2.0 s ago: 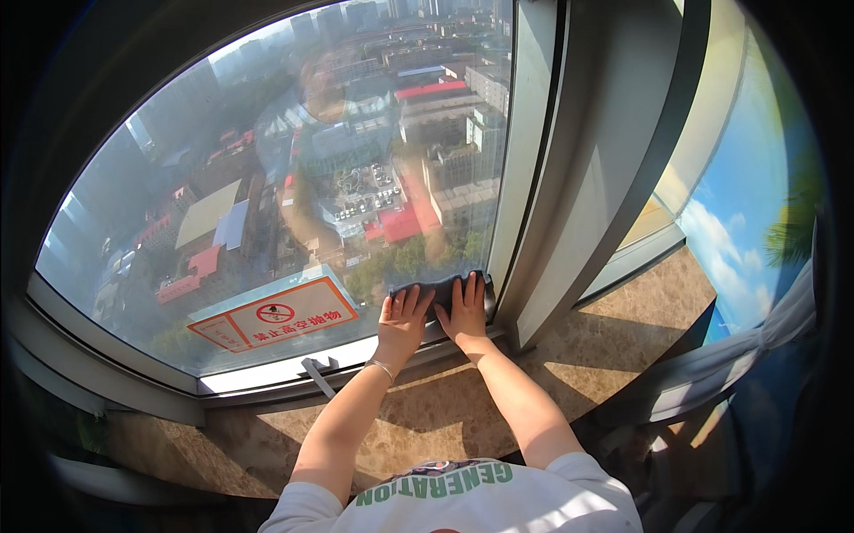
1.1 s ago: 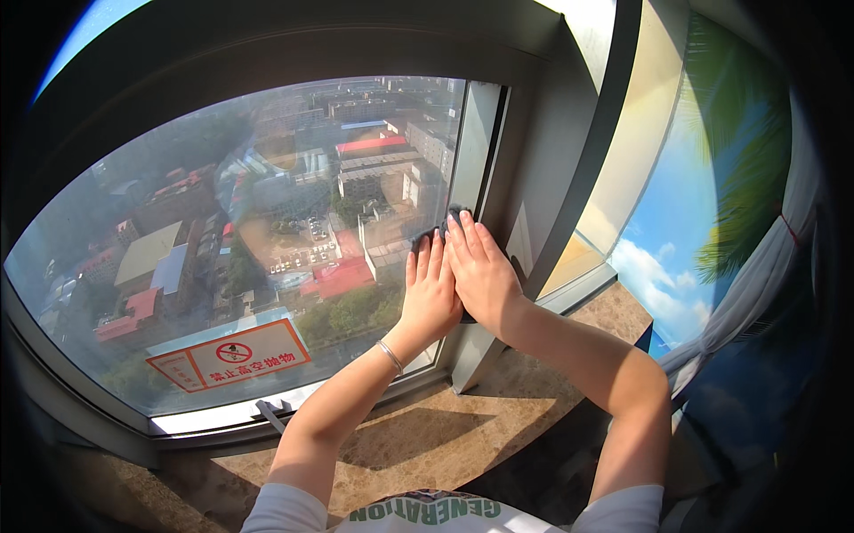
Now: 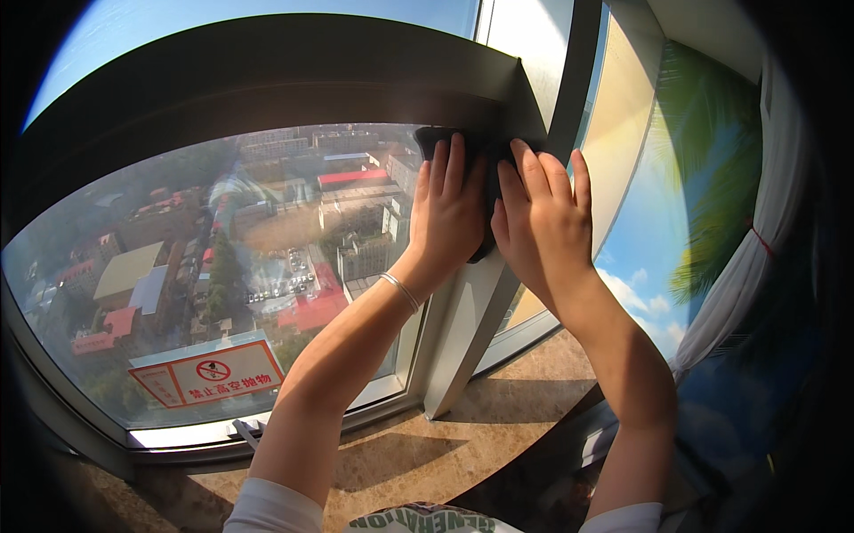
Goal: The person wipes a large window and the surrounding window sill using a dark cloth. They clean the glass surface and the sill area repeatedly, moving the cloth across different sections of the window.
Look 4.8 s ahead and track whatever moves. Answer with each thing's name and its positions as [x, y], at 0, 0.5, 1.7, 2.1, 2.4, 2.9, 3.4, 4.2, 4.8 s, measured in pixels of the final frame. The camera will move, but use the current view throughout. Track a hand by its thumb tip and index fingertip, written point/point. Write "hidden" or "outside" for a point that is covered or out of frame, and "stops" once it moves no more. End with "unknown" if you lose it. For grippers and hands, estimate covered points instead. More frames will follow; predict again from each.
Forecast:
dark grey cloth: [480, 187] [477, 185] [524, 162] [490, 250] [465, 321] [481, 245] [438, 381] [441, 380] [433, 384]
left hand: [480, 201]/[478, 157] [478, 201]/[491, 153] [514, 177]/[505, 125] [483, 272]/[475, 223] [454, 344]/[451, 305] [482, 262]/[480, 214] [435, 395]/[432, 370] [439, 396]/[433, 365] [445, 404]/[435, 368]
right hand: [509, 205]/[507, 165] [511, 214]/[520, 204] [523, 185]/[542, 149] [487, 273]/[511, 238] [469, 343]/[488, 317] [483, 266]/[512, 232] [438, 401]/[451, 380] [429, 394]/[459, 375] [426, 413]/[455, 389]

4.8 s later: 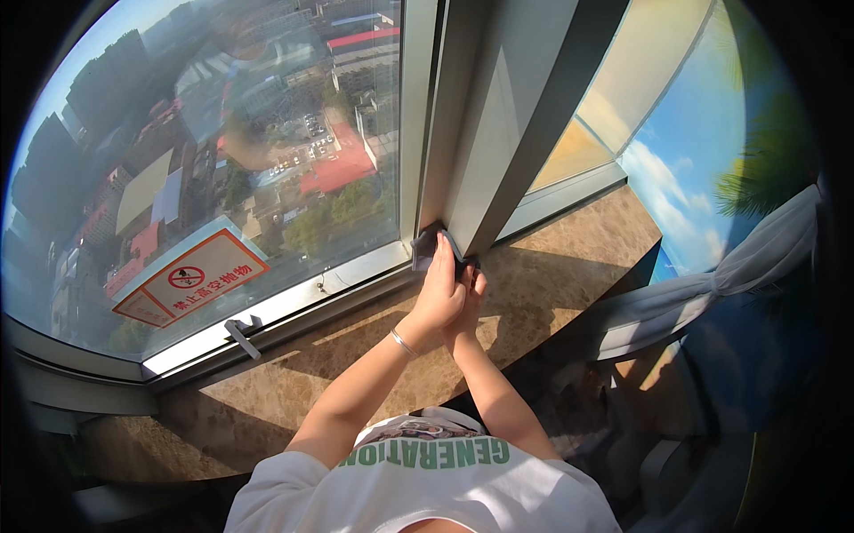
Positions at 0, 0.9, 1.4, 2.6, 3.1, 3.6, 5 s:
dark grey cloth: [443, 253] [462, 192] [436, 247] [393, 276] [379, 219] [436, 201] [286, 66]
left hand: [456, 280]/[444, 235] [452, 197]/[447, 156] [435, 242]/[411, 206] [385, 282]/[379, 255] [380, 234]/[364, 202] [446, 197]/[416, 149] [276, 68]/[257, 23]
right hand: [435, 288]/[469, 260] [459, 252]/[471, 218] [443, 289]/[451, 259] [406, 275]/[398, 267] [390, 246]/[390, 217] [480, 243]/[478, 228] [304, 133]/[320, 69]

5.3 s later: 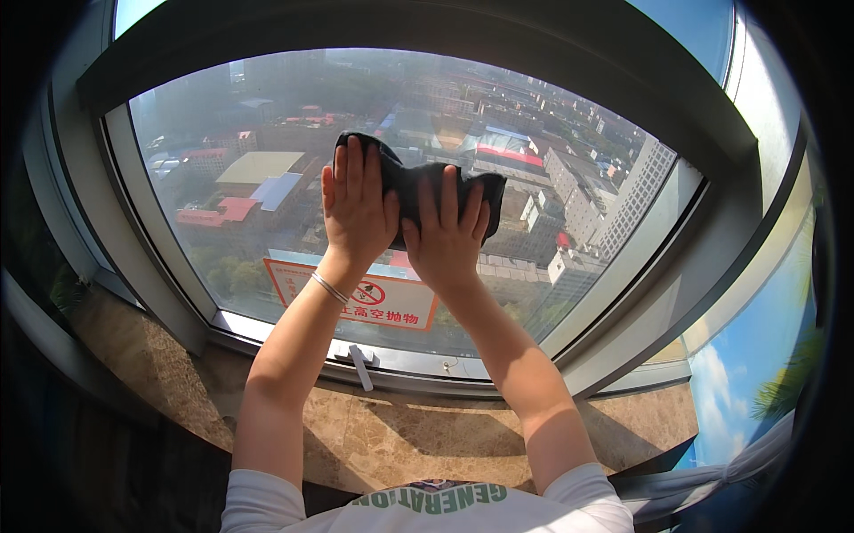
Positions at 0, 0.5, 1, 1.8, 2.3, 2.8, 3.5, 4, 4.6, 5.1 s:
dark grey cloth: [411, 196] [334, 142] [296, 111] [286, 259] [419, 247] [285, 240] [243, 240] [276, 323] [316, 351] [279, 344]
left hand: [387, 193]/[365, 149] [328, 146]/[291, 109] [298, 115]/[261, 76] [284, 261]/[249, 251] [417, 249]/[421, 212] [288, 243]/[251, 219] [238, 242]/[212, 222] [266, 316]/[244, 304] [306, 359]/[294, 342] [272, 349]/[259, 334]
right hand: [404, 220]/[418, 183] [346, 157]/[348, 122] [311, 140]/[319, 94] [298, 275]/[285, 247] [424, 266]/[449, 236] [300, 261]/[290, 232] [266, 277]/[250, 251] [294, 354]/[281, 323] [324, 389]/[321, 352] [295, 385]/[284, 351]

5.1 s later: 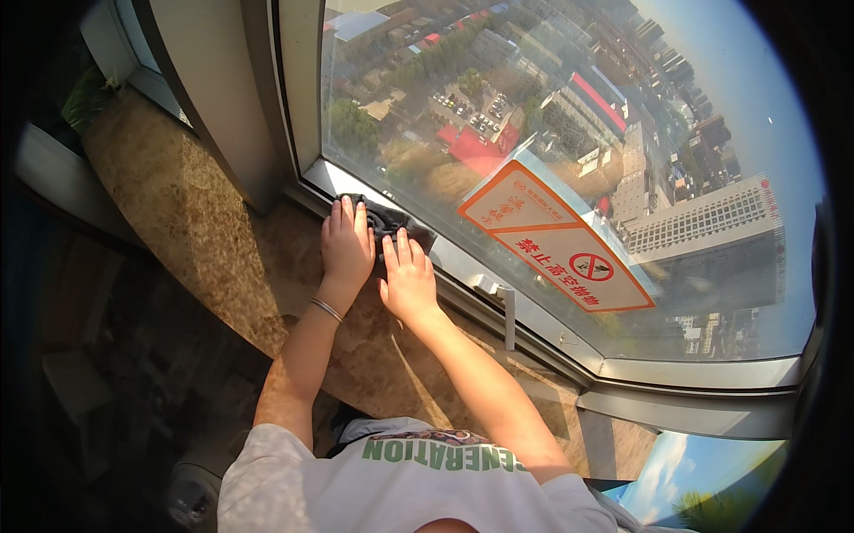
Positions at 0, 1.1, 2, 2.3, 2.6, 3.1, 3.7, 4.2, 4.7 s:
dark grey cloth: [383, 227] [477, 349] [493, 407] [540, 438] [560, 445] [576, 414] [574, 397] [603, 410] [614, 421]
left hand: [369, 229]/[358, 204] [459, 356]/[469, 332] [477, 418]/[485, 394] [529, 446]/[540, 427] [549, 456]/[561, 438] [571, 420]/[578, 401] [568, 405]/[572, 389] [602, 413]/[603, 399] [611, 431]/[616, 417]
right hand: [382, 283]/[387, 239] [478, 368]/[488, 356] [480, 424]/[504, 405] [531, 447]/[550, 432] [551, 452]/[568, 439] [572, 423]/[583, 409] [571, 410]/[579, 392] [603, 418]/[609, 405] [609, 428]/[619, 416]

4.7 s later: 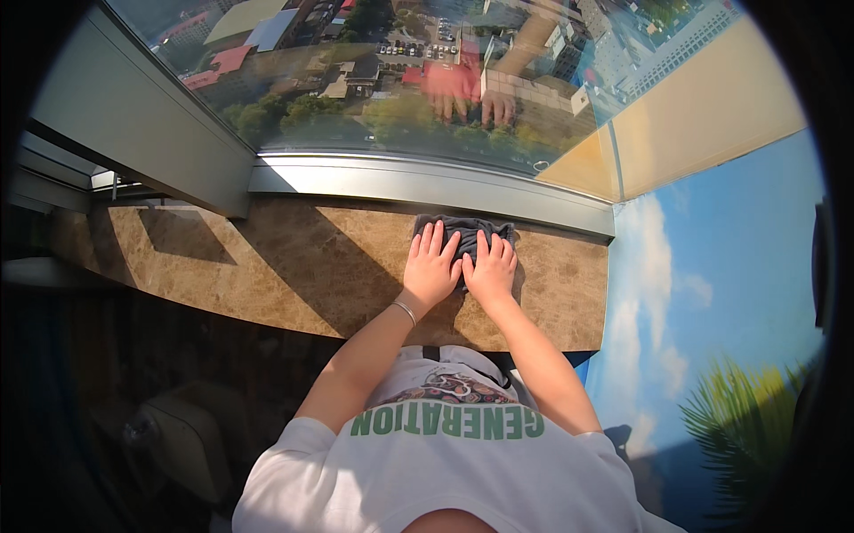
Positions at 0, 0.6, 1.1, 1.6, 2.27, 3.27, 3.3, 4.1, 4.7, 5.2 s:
dark grey cloth: [463, 244] [348, 284] [469, 312] [323, 245] [267, 207] hidden hidden hidden [85, 69] [223, 168]
left hand: [458, 261]/[455, 233] [348, 312]/[336, 282] [452, 326]/[461, 297] [322, 262]/[308, 230] [263, 225]/[257, 204] unknown
right hand: [464, 259]/[479, 233] [353, 304]/[348, 277] [462, 324]/[481, 301] [331, 261]/[332, 231] [279, 213]/[274, 191] unknown

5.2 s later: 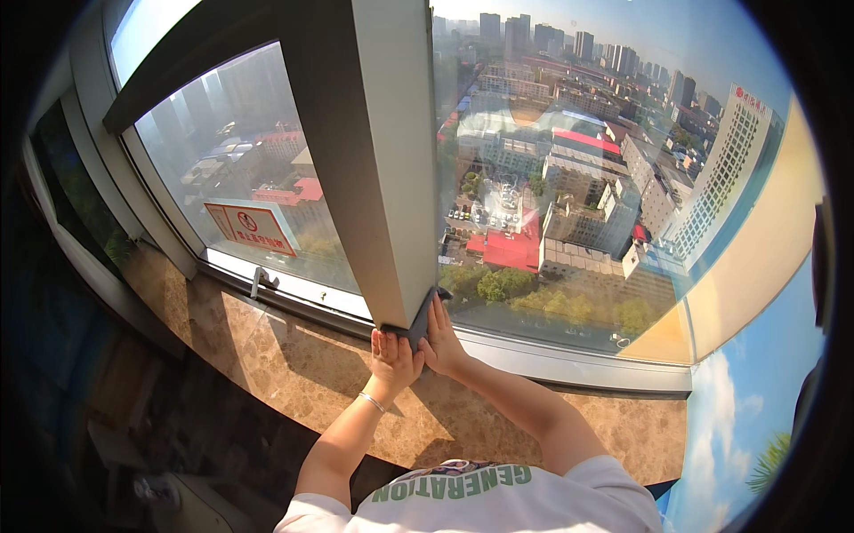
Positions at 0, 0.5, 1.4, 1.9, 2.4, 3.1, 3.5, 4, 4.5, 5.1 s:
dark grey cloth: [415, 326] [413, 262] [409, 284] [420, 355] [460, 366] [461, 354] [530, 365] [494, 359] [570, 372] [649, 382]
left hand: [419, 350]/[403, 334] [414, 296]/[394, 264] [417, 318]/[388, 288] [421, 371]/[409, 361] [462, 394]/[443, 373] [453, 367]/[445, 342] [521, 382]/[519, 354] [493, 373]/[477, 345] [559, 384]/[554, 357] [645, 399]/[646, 375]
right hand: [416, 338]/[430, 296] [411, 281]/[432, 217] [412, 294]/[429, 240] [420, 365]/[431, 329] [461, 385]/[479, 354] [456, 374]/[466, 346] [522, 389]/[542, 359] [496, 387]/[509, 356] [566, 397]/[584, 366] [648, 392]/[657, 374]

